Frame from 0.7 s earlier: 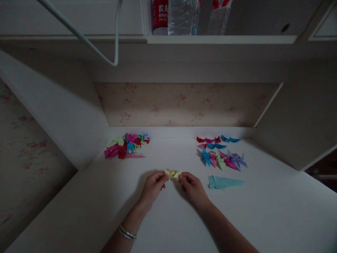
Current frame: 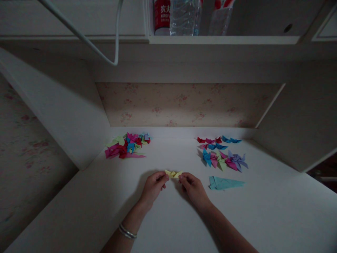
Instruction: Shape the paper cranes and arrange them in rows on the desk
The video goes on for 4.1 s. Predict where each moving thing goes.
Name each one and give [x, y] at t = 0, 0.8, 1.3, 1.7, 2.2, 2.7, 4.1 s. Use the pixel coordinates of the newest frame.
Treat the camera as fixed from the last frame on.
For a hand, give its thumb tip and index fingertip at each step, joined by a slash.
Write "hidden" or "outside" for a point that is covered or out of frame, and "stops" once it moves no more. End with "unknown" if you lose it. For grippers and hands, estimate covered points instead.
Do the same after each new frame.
yellow origami piece: [173, 174] [174, 175] [174, 174] [174, 175] [173, 174] [175, 175] [237, 147]
right hand: [180, 175]/[179, 180] [180, 176]/[178, 180] [180, 176]/[178, 180] [180, 176]/[178, 179] [180, 175]/[178, 178] [181, 174]/[179, 175] [243, 148]/[242, 150]

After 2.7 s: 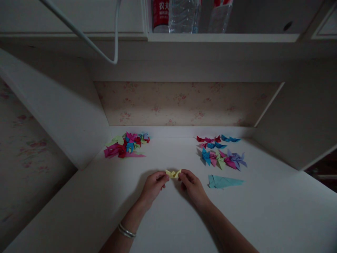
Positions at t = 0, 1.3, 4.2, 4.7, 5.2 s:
yellow origami piece: [174, 174] [236, 146] [230, 147] stops
right hand: [180, 173]/[178, 174] [242, 147]/[241, 148] unknown

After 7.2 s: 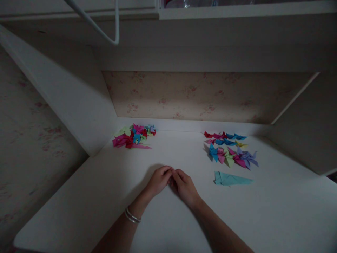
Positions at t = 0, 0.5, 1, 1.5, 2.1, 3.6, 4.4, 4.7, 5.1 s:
pink folded paper plane: [141, 146] [141, 146] [141, 146] [141, 146] [141, 146] hidden [176, 158] stops
right hand: [173, 170]/[171, 180] [173, 170]/[171, 180] [173, 171]/[171, 180] [173, 171]/[171, 180] [173, 171]/[171, 181] [172, 170]/[170, 179] [178, 167]/[175, 171] stops

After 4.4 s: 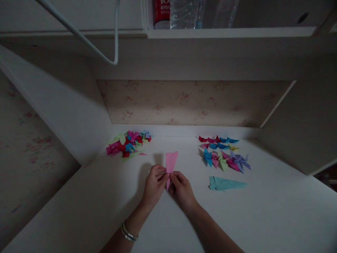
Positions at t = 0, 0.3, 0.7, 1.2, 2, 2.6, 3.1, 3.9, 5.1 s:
pink folded paper plane: [171, 164] [168, 166] [169, 166] [169, 167] [169, 166] [169, 166] [167, 172] [169, 174] [172, 171]
left hand: [168, 173]/[163, 167] [167, 174]/[167, 170] [167, 174]/[167, 171] [167, 174]/[167, 171] [167, 174]/[167, 171] [168, 174]/[167, 171] [160, 169]/[166, 172] [163, 172]/[164, 179] [164, 173]/[164, 178]
right hand: [172, 173]/[170, 178] [170, 175]/[169, 179] [170, 175]/[169, 179] [170, 175]/[168, 180] [171, 175]/[168, 179] [170, 176]/[168, 180] [178, 174]/[174, 169] [184, 169]/[189, 163] [185, 169]/[183, 168]

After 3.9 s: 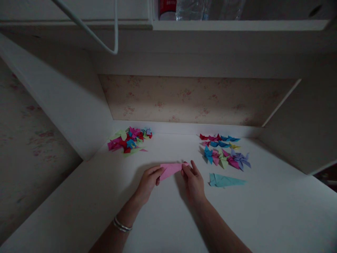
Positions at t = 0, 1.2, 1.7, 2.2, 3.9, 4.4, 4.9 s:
pink folded paper plane: [171, 169] [173, 167] [166, 155] [235, 177] [232, 180] stops
left hand: [165, 168]/[165, 174] [165, 169]/[165, 174] [163, 163]/[162, 164] [224, 176]/[225, 180] [221, 179]/[216, 173] [219, 194]/[216, 176] [217, 184]/[214, 168]
right hand: [185, 165]/[190, 160] [186, 165]/[184, 164] [173, 171]/[168, 175] unknown

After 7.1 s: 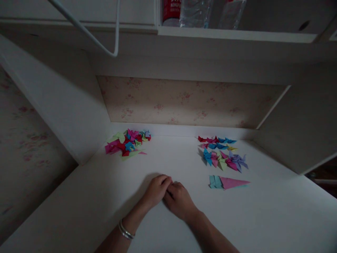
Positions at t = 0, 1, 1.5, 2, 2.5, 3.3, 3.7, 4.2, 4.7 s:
blue paper crane: [130, 146] [130, 146] [130, 146] [130, 146] [130, 146] [128, 145] [160, 138] [174, 175] [174, 182]
left hand: [171, 177]/[174, 184] [170, 178]/[173, 185] [170, 178]/[173, 185] [170, 178]/[174, 184] [167, 176]/[169, 183] [168, 178]/[171, 182] [167, 175]/[168, 181] [169, 176]/[170, 170] [172, 180]/[173, 182]
right hand: [165, 191]/[162, 194] [165, 192]/[162, 195] [165, 192]/[162, 194] [165, 191]/[163, 194] [164, 163]/[161, 167] [132, 150]/[126, 146] [164, 149]/[161, 136] [176, 179]/[175, 171] [175, 177]/[174, 176]

